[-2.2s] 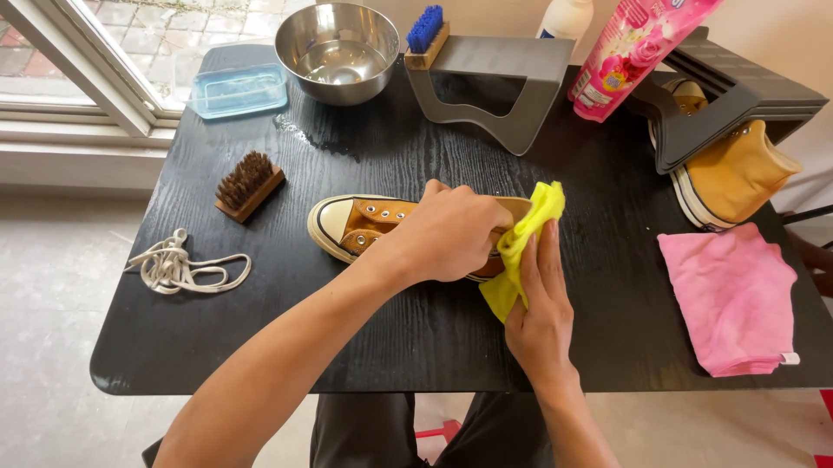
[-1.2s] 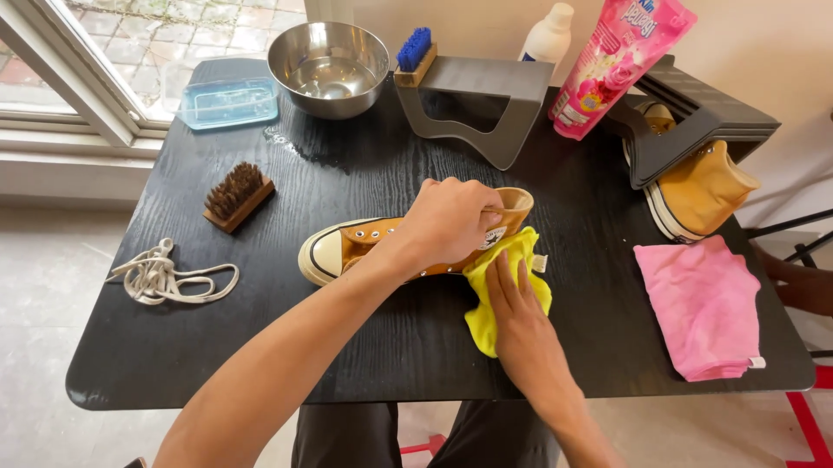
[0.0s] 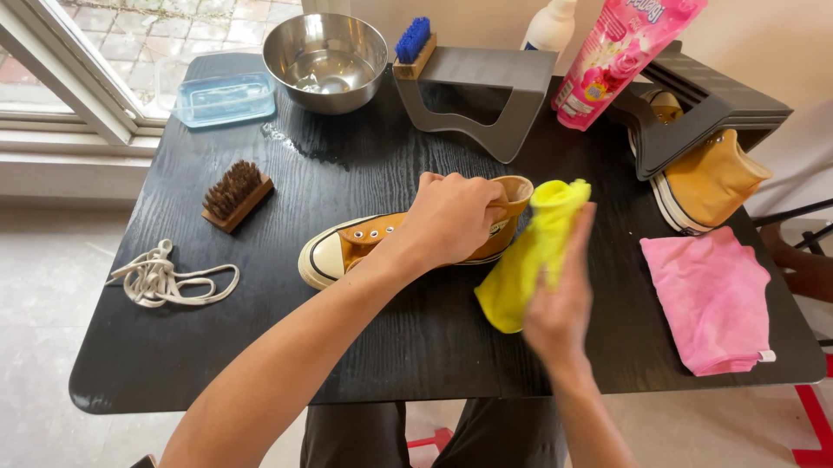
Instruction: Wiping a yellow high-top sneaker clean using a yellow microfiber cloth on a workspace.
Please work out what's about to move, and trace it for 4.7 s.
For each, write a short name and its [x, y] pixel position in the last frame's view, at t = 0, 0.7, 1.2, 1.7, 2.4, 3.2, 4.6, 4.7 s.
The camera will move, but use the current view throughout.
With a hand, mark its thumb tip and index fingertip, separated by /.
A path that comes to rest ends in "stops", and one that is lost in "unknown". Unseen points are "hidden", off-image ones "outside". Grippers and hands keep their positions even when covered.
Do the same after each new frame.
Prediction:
yellow high-top sneaker: [406, 242] [432, 244] [428, 245] [443, 240] [418, 242] [427, 236] [422, 242] [418, 245]
yellow microfiber cloth: [534, 256] [554, 242] [502, 299] [522, 263] [478, 234] [404, 305] [558, 224] [485, 232]
left hand: [496, 213]/[488, 221] [505, 207]/[500, 206] [511, 204]/[502, 198] [464, 235]/[467, 232] [369, 308]/[360, 270] [352, 307]/[349, 273] [374, 327]/[339, 256] [373, 327]/[339, 255]
right hand: [556, 263]/[587, 209] [587, 239]/[608, 188] [530, 301]/[505, 263] [515, 281]/[505, 235] [474, 278]/[455, 220] [417, 354]/[362, 318] [568, 230]/[600, 186] [494, 267]/[485, 206]

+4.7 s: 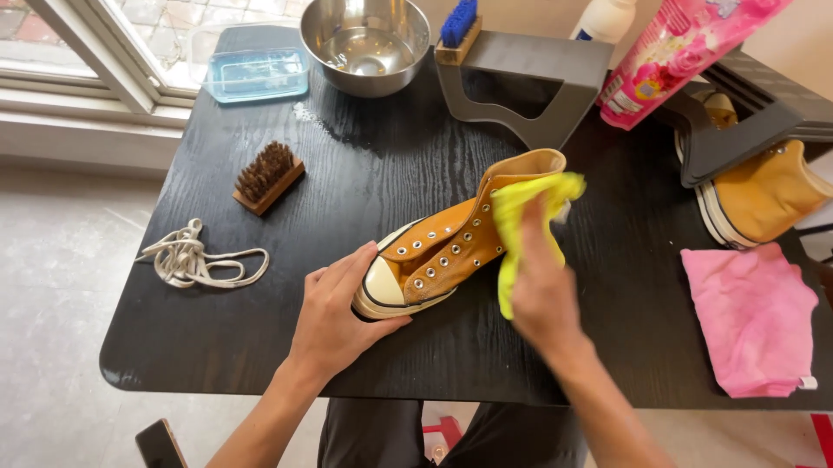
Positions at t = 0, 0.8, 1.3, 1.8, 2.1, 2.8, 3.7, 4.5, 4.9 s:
yellow microfiber cloth: [527, 231] [589, 271] [546, 248] [545, 262] [478, 309] [470, 299] [464, 280] [465, 292] [529, 313]
left hand: [404, 321]/[374, 247] [406, 323]/[374, 250] [407, 324]/[375, 250] [408, 323]/[374, 252] [403, 324]/[375, 253] [407, 324]/[375, 254] [406, 326]/[374, 255] [405, 325]/[371, 254] [404, 313]/[399, 269]
right hand: [533, 268]/[530, 205] [621, 273]/[637, 225] [548, 272]/[523, 224] [530, 284]/[520, 231] [480, 358]/[438, 302] [477, 354]/[429, 291] [476, 341]/[418, 292] [464, 346]/[414, 287] [559, 305]/[560, 268]

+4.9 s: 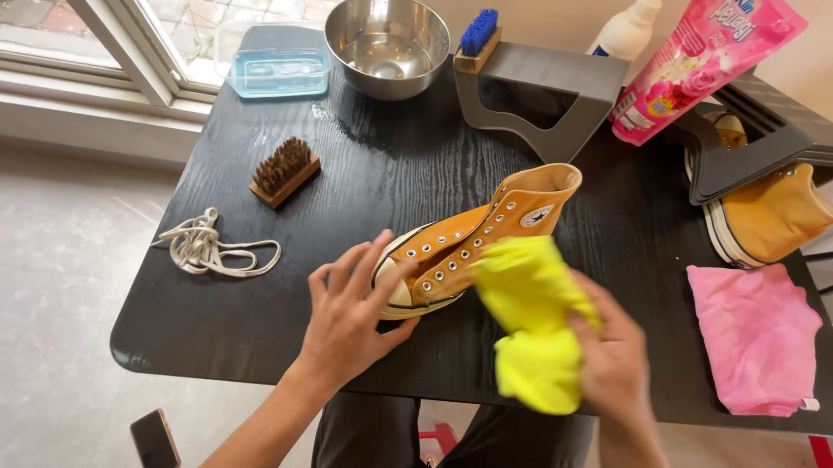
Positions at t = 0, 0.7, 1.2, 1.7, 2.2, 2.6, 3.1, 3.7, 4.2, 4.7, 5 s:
yellow microfiber cloth: [536, 319] [611, 281] [597, 276] [564, 282] [559, 217] [642, 178] [546, 206] [619, 215] [574, 167] [568, 195] [592, 222]
left hand: [413, 311]/[412, 267] [426, 303]/[439, 298] [401, 307]/[403, 228] [399, 305]/[410, 236] [513, 222]/[505, 217] [511, 223]/[503, 206] [496, 235]/[495, 242] [523, 238]/[512, 243] [502, 201]/[507, 203] [497, 197]/[504, 201] [501, 205]/[504, 215]
right hand: [566, 313]/[569, 276] [647, 281]/[667, 253] [626, 271]/[625, 231] [597, 275]/[575, 252] [596, 235]/[569, 184] [694, 175]/[698, 122] [533, 239]/[522, 209] [671, 225]/[624, 215] [600, 162]/[580, 135] [604, 216]/[556, 212] [639, 235]/[584, 237]

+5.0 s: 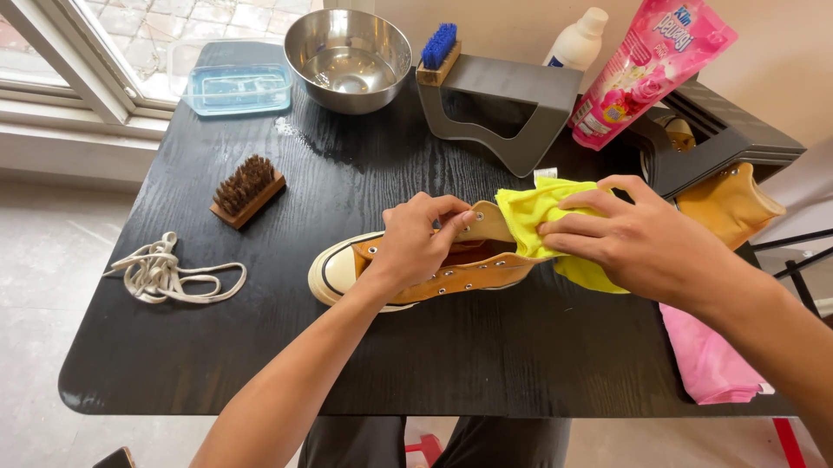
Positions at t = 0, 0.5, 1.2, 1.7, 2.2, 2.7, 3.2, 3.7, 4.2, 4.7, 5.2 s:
yellow high-top sneaker: [440, 264] [435, 264] [430, 263] [433, 262] [431, 261] [423, 260] [449, 254] [448, 258] [470, 266] [471, 268] [466, 264]
yellow microfiber cloth: [557, 227] [539, 202] [578, 233] [549, 264] [582, 265] [504, 190] [582, 230] [524, 234] [597, 229] [431, 227] [449, 168]
left hand: [469, 215]/[472, 224] [477, 222]/[464, 227] [492, 260]/[457, 260] [500, 262]/[478, 263] [493, 257]/[473, 263] [487, 267]/[465, 264] [496, 275]/[466, 268] [503, 268]/[454, 269] [486, 286]/[460, 247] [448, 293]/[437, 194] [388, 204]/[384, 179]
right hand: [601, 238]/[550, 243] [571, 207]/[536, 202] [621, 244]/[571, 234] [589, 239]/[535, 212] [607, 256]/[563, 258] [533, 223]/[485, 208] [603, 212]/[564, 236] [558, 261]/[520, 268] [621, 218]/[588, 205] [488, 225]/[438, 199] [466, 124]/[460, 88]

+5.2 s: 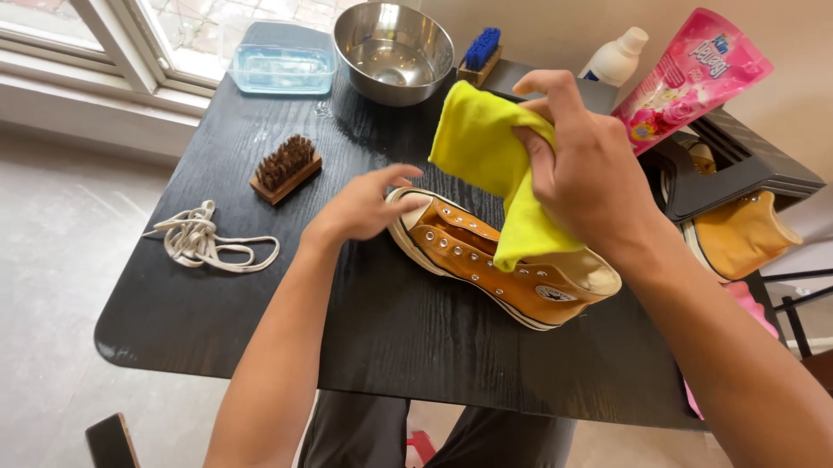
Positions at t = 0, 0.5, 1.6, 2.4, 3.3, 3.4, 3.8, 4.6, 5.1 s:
yellow high-top sneaker: [495, 264] [492, 266] [498, 268] [504, 271] [493, 272] [492, 273] [501, 269] [503, 268] [522, 264]
yellow microfiber cloth: [501, 169] [452, 230] [536, 288] [549, 181] [495, 211] [501, 212] [603, 192] [592, 263] [700, 275]
left hand: [427, 199]/[421, 175] [431, 183]/[415, 196] [443, 198]/[429, 200] [455, 226]/[441, 226] [445, 221]/[441, 227] [449, 222]/[445, 226] [448, 225]/[445, 231] [476, 286]/[475, 239] [586, 290]/[591, 207]
right hand: [523, 129]/[524, 94] [462, 255]/[447, 245] [540, 286]/[539, 300] [574, 164]/[545, 140] [498, 241]/[473, 238] [505, 244]/[492, 245] [613, 230]/[581, 224] [631, 285]/[575, 278] [731, 284]/[745, 243]

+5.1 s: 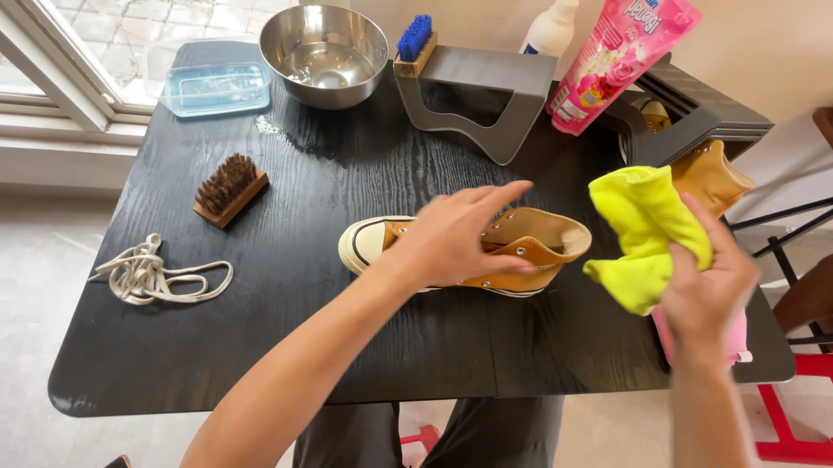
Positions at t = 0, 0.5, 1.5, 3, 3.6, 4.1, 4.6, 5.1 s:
yellow high-top sneaker: [469, 252] [459, 262] [464, 259] [403, 257] [409, 276] [418, 257] [417, 268] [433, 271]
yellow microfiber cloth: [648, 237] [560, 254] [571, 234] [495, 292] [546, 227] [421, 289] [599, 232] [594, 214]
left hand: [532, 269]/[529, 184] [531, 224]/[536, 215] [532, 193]/[521, 194] [436, 196]/[357, 217] [383, 233]/[328, 248] [376, 241]/[352, 256] [380, 248]/[324, 264] [399, 304]/[385, 317]
right hand: [678, 241]/[685, 198] [576, 302]/[562, 262] [580, 248]/[600, 205] [554, 327]/[486, 300] [611, 269]/[592, 190] [433, 320]/[415, 306] [619, 215]/[612, 204] [529, 278]/[526, 242]

